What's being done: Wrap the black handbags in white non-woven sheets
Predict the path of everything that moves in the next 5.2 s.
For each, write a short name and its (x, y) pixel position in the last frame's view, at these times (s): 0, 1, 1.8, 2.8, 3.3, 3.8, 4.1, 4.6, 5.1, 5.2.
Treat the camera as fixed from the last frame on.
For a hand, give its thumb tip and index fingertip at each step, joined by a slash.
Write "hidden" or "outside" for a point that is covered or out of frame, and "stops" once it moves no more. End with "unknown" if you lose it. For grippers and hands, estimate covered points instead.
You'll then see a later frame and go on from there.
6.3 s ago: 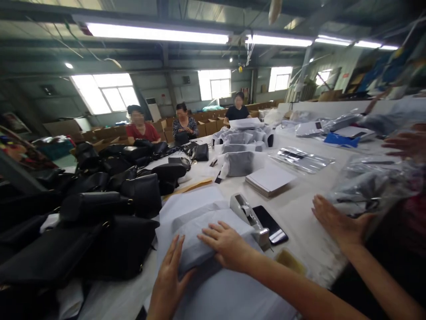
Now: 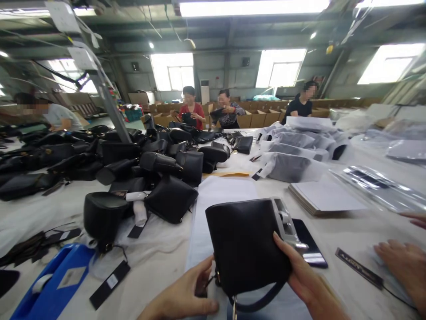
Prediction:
black leather handbag: (248, 245) (232, 219) (232, 221) (232, 218) (231, 217) (232, 220) (233, 222) (233, 221) (233, 224) (233, 224)
white non-woven sheet: (230, 197) (230, 197) (230, 197) (230, 197) (230, 197) (230, 197) (225, 192) (226, 189) (235, 190) (234, 190)
left hand: (223, 309)/(233, 259) (214, 249)/(215, 235) (214, 246)/(212, 239) (227, 240)/(232, 220) (228, 239)/(232, 220) (223, 240)/(232, 220) (228, 241)/(231, 221) (227, 238)/(231, 221) (219, 199)/(228, 189) (219, 201)/(227, 200)
right hand: (272, 232)/(261, 233) (250, 221)/(250, 214) (251, 225)/(255, 214) (282, 250)/(275, 238) (308, 293)/(311, 288) (247, 198)/(248, 200) (233, 182)/(234, 178) (235, 178)/(235, 180) (242, 204)/(238, 204) (242, 208)/(237, 205)

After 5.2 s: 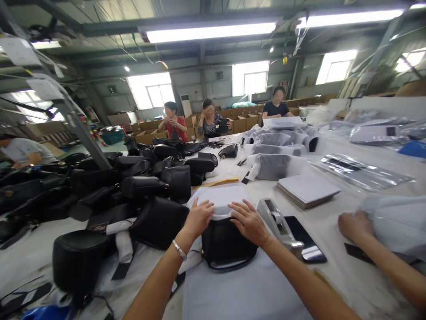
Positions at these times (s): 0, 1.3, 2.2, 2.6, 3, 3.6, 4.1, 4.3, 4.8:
white non-woven sheet: (222, 201) (235, 276) (234, 282) (232, 250) (229, 240) (228, 236) stops
left hand: (210, 215)/(218, 212) (229, 246)/(228, 228) (229, 251)/(226, 232) (227, 235)/(224, 231) (215, 235)/(218, 230) (211, 230)/(215, 228) (210, 218)/(212, 213) (220, 224)/(226, 216) (226, 230)/(228, 220)
right hand: (234, 218)/(229, 215) (257, 241)/(242, 237) (263, 315)/(263, 316) (240, 236)/(241, 238) (232, 231)/(232, 221) (238, 223)/(234, 221) (232, 217)/(234, 215) (232, 216)/(234, 215) (271, 214)/(271, 207)

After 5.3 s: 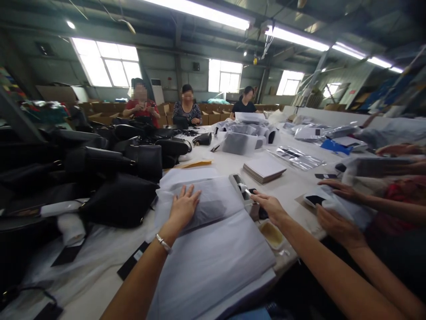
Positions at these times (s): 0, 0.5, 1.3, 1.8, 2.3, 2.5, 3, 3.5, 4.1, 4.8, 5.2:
white non-woven sheet: (201, 203) (202, 203) (201, 203) (200, 202) (199, 203) (199, 203) (199, 202) (199, 202) (196, 203) stops
left hand: (198, 200)/(200, 192) (198, 200)/(201, 192) (197, 200)/(201, 192) (197, 199)/(201, 191) (197, 199)/(200, 191) (197, 199)/(200, 192) (197, 199)/(200, 191) (197, 199)/(200, 192) (180, 193)/(184, 179) (179, 194)/(175, 176) (179, 194)/(178, 179)
right hand: (250, 195)/(249, 197) (262, 213)/(260, 214) (228, 189)/(226, 190) (206, 186)/(209, 182) (230, 171)/(228, 170) (247, 185)/(248, 188) (257, 195)/(256, 196) (261, 210)/(262, 215) (212, 192)/(213, 194) (186, 190)/(190, 181) (204, 174)/(203, 174)

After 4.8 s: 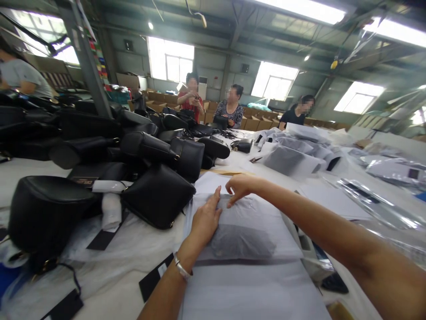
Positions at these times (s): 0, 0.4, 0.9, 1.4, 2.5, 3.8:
black leather handbag: (234, 231) (238, 232) (243, 234) (264, 200) (263, 177) (309, 174)
black leather handbag with tag: (158, 196) (158, 196) (158, 196) (158, 196) (158, 196) (167, 195)
white non-woven sheet: (236, 229) (241, 230) (251, 232) (276, 198) (270, 177) (315, 173)
left hand: (219, 210)/(219, 187) (220, 210)/(222, 191) (247, 206)/(245, 195) (241, 193)/(239, 185) (247, 170)/(236, 173) (166, 170)/(162, 166)
right hand: (228, 207)/(231, 195) (251, 193)/(248, 192) (268, 258)/(255, 267) (279, 227)/(260, 222) (265, 285)/(258, 274) unknown

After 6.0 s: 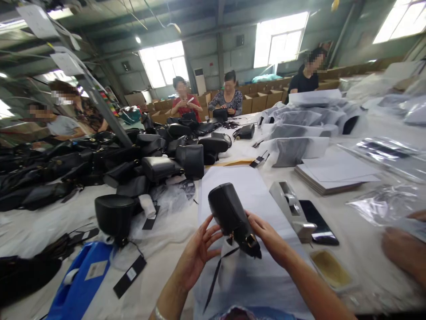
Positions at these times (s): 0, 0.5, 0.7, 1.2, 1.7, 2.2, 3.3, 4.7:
black leather handbag with tag: (232, 218) (218, 216) (217, 216) (236, 226) (237, 224) (238, 220) (238, 223) (237, 225)
white non-woven sheet: (256, 240) (256, 240) (256, 240) (256, 240) (256, 240) (256, 240) (256, 240) (224, 193)
left hand: (203, 227)/(212, 216) (195, 229)/(207, 235) (193, 230)/(209, 243) (184, 262)/(196, 231) (218, 244)/(219, 220) (238, 240)/(236, 217) (239, 240)/(237, 219) (227, 225)/(227, 207)
right hand: (246, 218)/(241, 206) (236, 211)/(241, 203) (242, 210)/(236, 212) (258, 223)/(256, 211) (258, 224)/(259, 213) (275, 245)/(274, 230) (301, 238)/(299, 231) (244, 175)/(242, 174)

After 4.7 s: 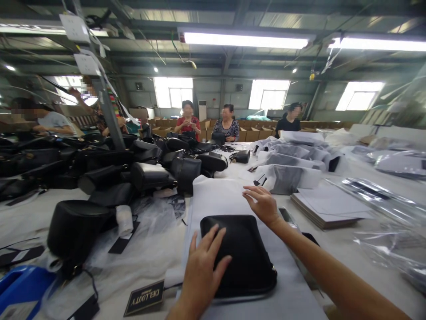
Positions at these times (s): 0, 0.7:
black leather handbag with tag: (237, 254) (239, 269)
white non-woven sheet: (230, 206) (238, 243)
left hand: (224, 254)/(226, 228) (221, 258)/(229, 251)
right hand: (245, 194)/(242, 193) (260, 263)/(247, 249)

